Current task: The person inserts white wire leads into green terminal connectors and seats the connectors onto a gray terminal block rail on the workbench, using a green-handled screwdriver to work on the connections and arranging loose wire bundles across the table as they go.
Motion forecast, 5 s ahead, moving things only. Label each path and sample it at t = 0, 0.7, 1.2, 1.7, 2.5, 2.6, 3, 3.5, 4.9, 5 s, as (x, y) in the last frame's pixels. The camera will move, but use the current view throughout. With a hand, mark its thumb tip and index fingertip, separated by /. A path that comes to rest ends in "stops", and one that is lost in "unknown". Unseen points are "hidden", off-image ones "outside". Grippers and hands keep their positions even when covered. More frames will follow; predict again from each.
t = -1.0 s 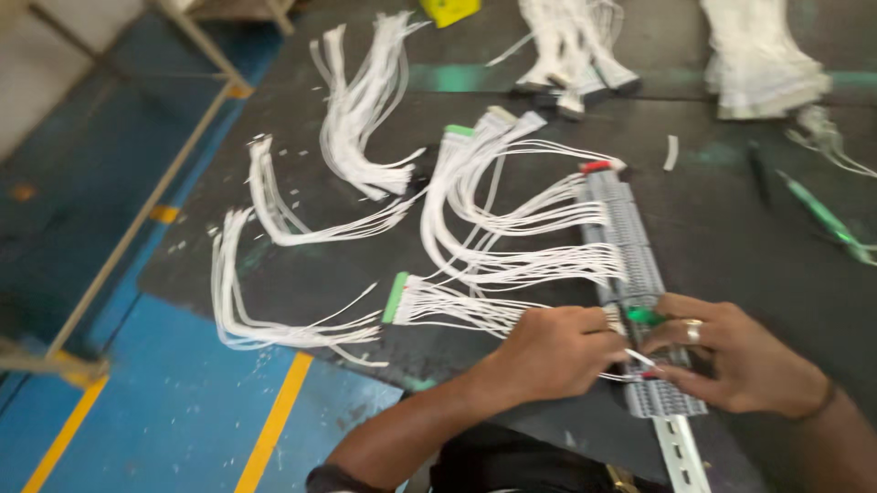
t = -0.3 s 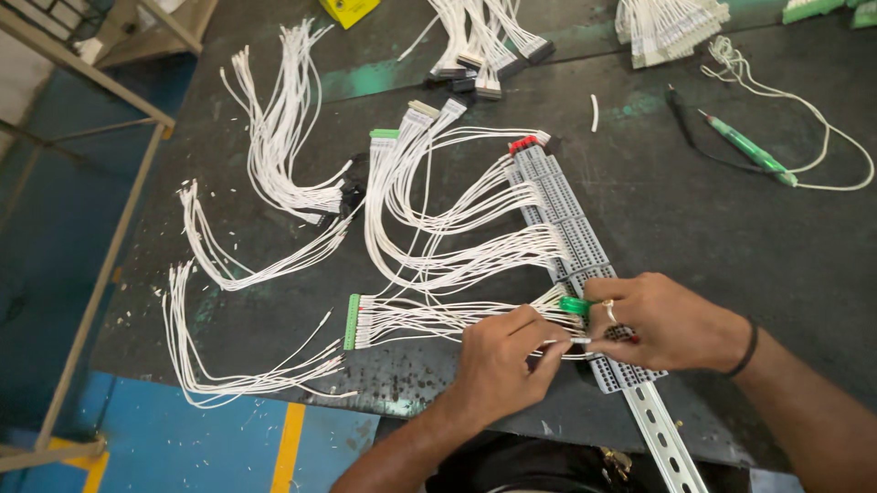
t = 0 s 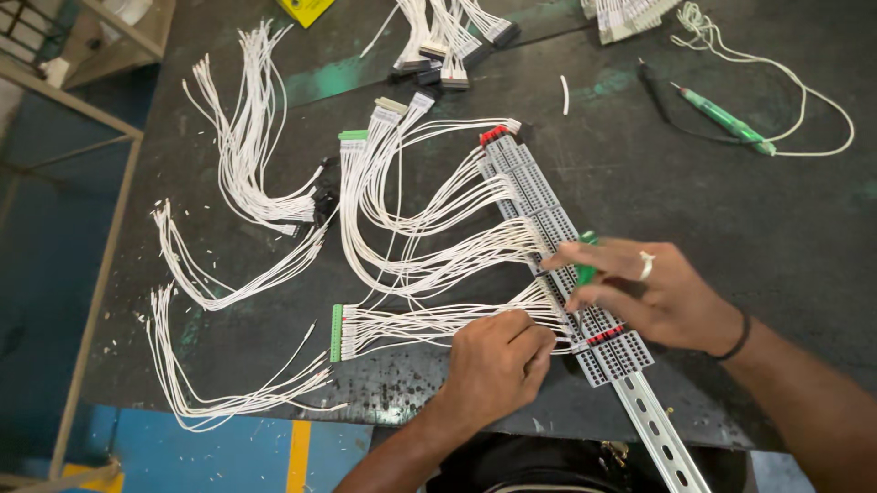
green-handled screwdriver: (586, 260) (566, 302) (573, 312) (580, 322) (557, 254) (556, 254) (555, 252) (554, 252) (632, 274) (617, 292)
white wire harness with green connector: (418, 327) (419, 325) (418, 320) (421, 321) (449, 316) (451, 314) (445, 299) (425, 322) stops
left hand: (550, 349)/(547, 344) (550, 346)/(545, 338) (560, 352)/(559, 338) (567, 351)/(560, 341) (365, 283)/(363, 276) (375, 291)/(374, 283) (324, 256)/(333, 258) (335, 261)/(356, 258) (560, 356)/(550, 355) (564, 357)/(556, 351)
right hand: (585, 296)/(562, 243) (564, 325)/(542, 282) (579, 341)/(563, 329) (569, 332)/(571, 301) (562, 327)/(551, 271) (559, 327)/(548, 270) (560, 319)/(548, 268) (559, 317)/(544, 269) (634, 304)/(645, 239) (618, 317)/(619, 251)

